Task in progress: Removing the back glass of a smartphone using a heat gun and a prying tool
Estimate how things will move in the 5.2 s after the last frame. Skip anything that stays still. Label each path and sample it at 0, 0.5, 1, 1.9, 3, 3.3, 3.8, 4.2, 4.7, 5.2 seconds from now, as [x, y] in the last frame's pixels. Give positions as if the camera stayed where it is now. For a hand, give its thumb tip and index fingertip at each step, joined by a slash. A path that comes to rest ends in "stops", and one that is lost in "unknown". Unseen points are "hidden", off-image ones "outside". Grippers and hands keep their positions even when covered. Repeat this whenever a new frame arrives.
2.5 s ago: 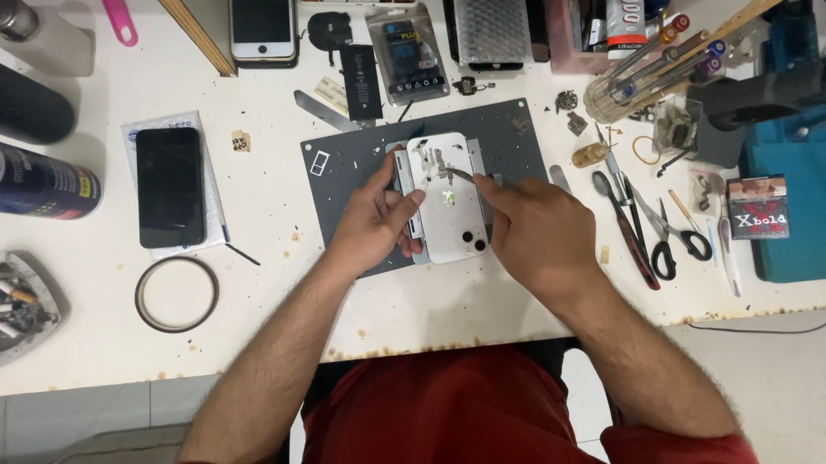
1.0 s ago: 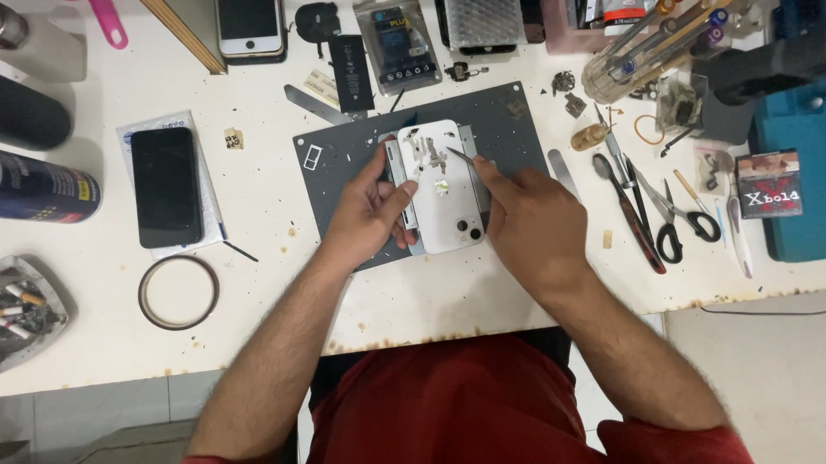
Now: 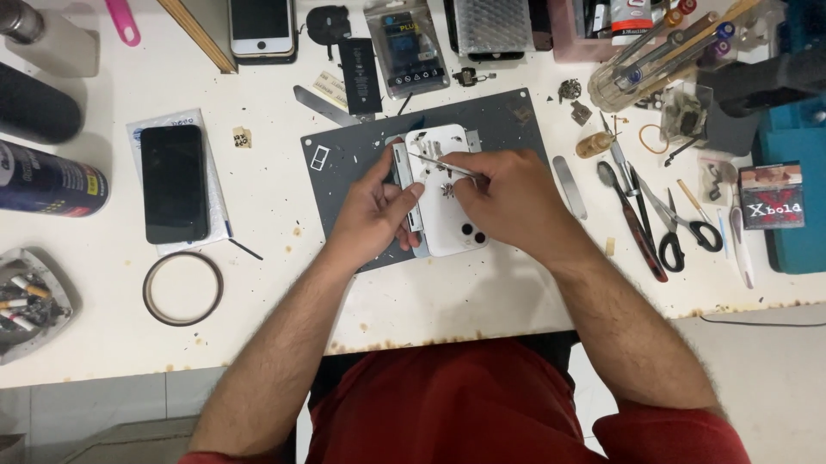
thin metal prying tool: [443, 164] [450, 159] [442, 162] [470, 171] [471, 173] [467, 170] [468, 168] [466, 168] [470, 162] [465, 167]
right hand: [469, 183]/[448, 162] [469, 185]/[452, 160] [463, 192]/[449, 166] [506, 195]/[488, 181] [498, 209]/[480, 181] [502, 201]/[483, 177] [509, 191]/[482, 171] [503, 197]/[481, 176] [506, 191]/[487, 170] [501, 197]/[482, 175]

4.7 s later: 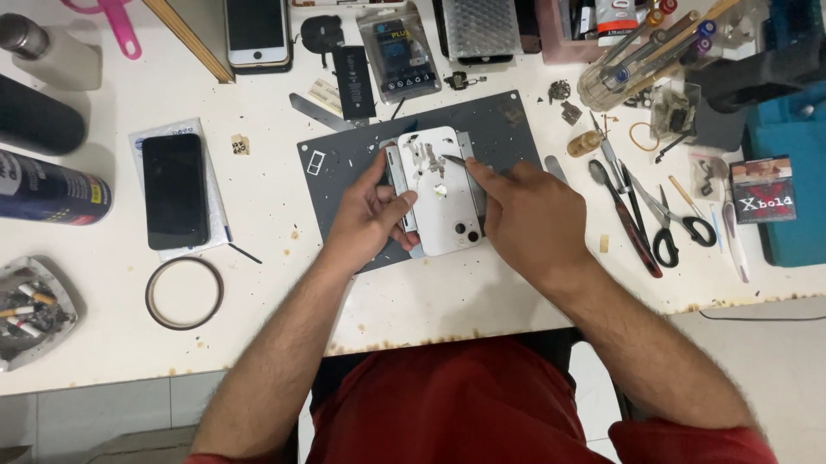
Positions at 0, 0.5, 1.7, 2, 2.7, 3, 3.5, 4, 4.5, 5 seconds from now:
left hand: [410, 199]/[388, 155] [412, 198]/[390, 153] [412, 199]/[390, 155] [410, 198]/[387, 155] [411, 196]/[386, 152] [405, 190]/[387, 158] [411, 199]/[407, 185] [424, 207]/[426, 214] stops
right hand: [497, 190]/[479, 170] [493, 196]/[474, 175] [478, 200]/[463, 178] [485, 198]/[471, 176] [481, 191]/[461, 163] [496, 192]/[486, 171] [492, 197]/[484, 182] [489, 209]/[478, 186] [489, 206]/[477, 182] [492, 194]/[479, 178]

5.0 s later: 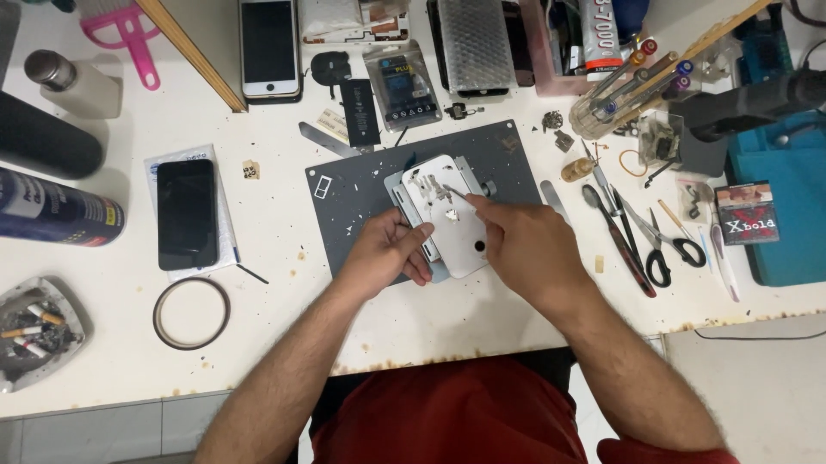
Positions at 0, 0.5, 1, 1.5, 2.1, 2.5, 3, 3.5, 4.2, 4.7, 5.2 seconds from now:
thin metal prying tool: [462, 196] [474, 193] [467, 190] [464, 200] [459, 182] [469, 198] [461, 192] [492, 213] [593, 222] [607, 246] [607, 246]
small amber bottle: [577, 169] [577, 169] [577, 169] [577, 169] [577, 169] [577, 169] [577, 169] [577, 169] [577, 169] [564, 170] [511, 174]
left hand: [428, 230]/[429, 236] [428, 231]/[429, 236] [427, 231]/[428, 237] [426, 230]/[428, 236] [427, 232]/[427, 237] [427, 231]/[427, 238] [425, 231]/[425, 236] [426, 231]/[424, 237] [424, 220]/[407, 212] stops
right hand: [493, 219]/[479, 204] [489, 221]/[477, 207] [489, 231]/[477, 208] [494, 221]/[480, 203] [487, 233]/[476, 209] [491, 217]/[476, 204] [489, 233]/[472, 207] [502, 209]/[494, 194] [581, 219]/[592, 203] [557, 187]/[559, 160] [502, 190]/[517, 158]

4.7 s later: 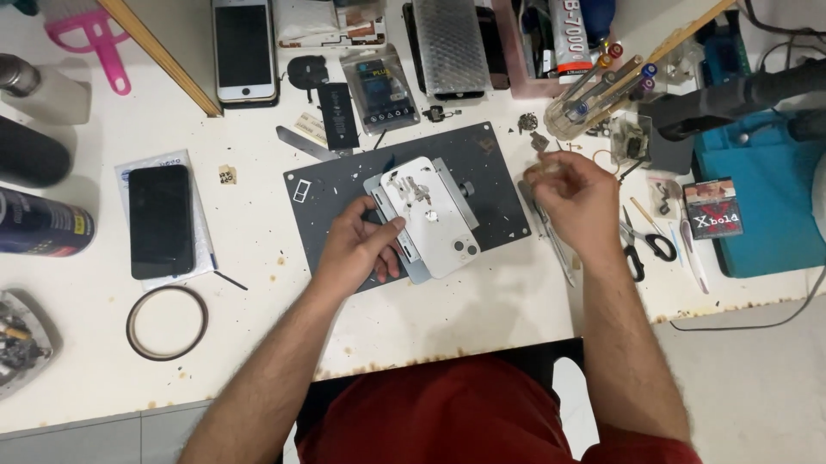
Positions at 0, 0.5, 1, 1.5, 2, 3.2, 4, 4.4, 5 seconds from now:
small amber bottle: [539, 171] [487, 175] [557, 171] stops
black and red toothbrush: [582, 231] [582, 231] [582, 231] [611, 232] [576, 277] [530, 236] [486, 235] [517, 232] [565, 237]
left hand: [400, 224]/[390, 214] [399, 224]/[388, 213] [385, 201]/[379, 208] [399, 239]/[381, 222] [392, 243]/[375, 213] [389, 245]/[376, 211] [390, 245]/[378, 213] [378, 206]/[373, 196] [413, 195]/[408, 184]
right hand: [534, 188]/[534, 161] [480, 192]/[494, 160] [546, 184]/[560, 162] [595, 244]/[601, 233] [534, 235]/[529, 217] [508, 210]/[503, 192] [490, 231]/[481, 222] [506, 217]/[501, 200] [524, 224]/[524, 204]

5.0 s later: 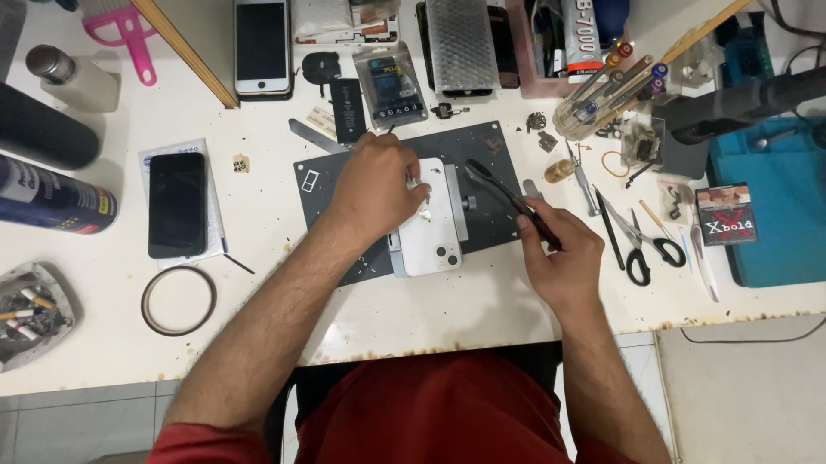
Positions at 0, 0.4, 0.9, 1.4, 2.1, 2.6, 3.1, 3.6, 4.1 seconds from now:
black and red toothbrush: [514, 202] [500, 207] [500, 208] [488, 208] [470, 204] [470, 197] [475, 191] [493, 187] [505, 178]
left hand: [416, 187]/[411, 176] [414, 180]/[410, 170] [415, 186]/[410, 172] [412, 184]/[411, 173] [399, 172]/[401, 168] [379, 183]/[379, 180] [365, 178]/[367, 179] [371, 183]/[367, 164] [372, 180]/[373, 162]
right hand: [525, 219]/[525, 199] [508, 220]/[509, 203] [510, 222]/[511, 206] [505, 223]/[501, 208] [491, 214]/[484, 202] [496, 210]/[488, 201] [505, 208]/[500, 194] [520, 205]/[513, 188] [523, 196]/[521, 179]

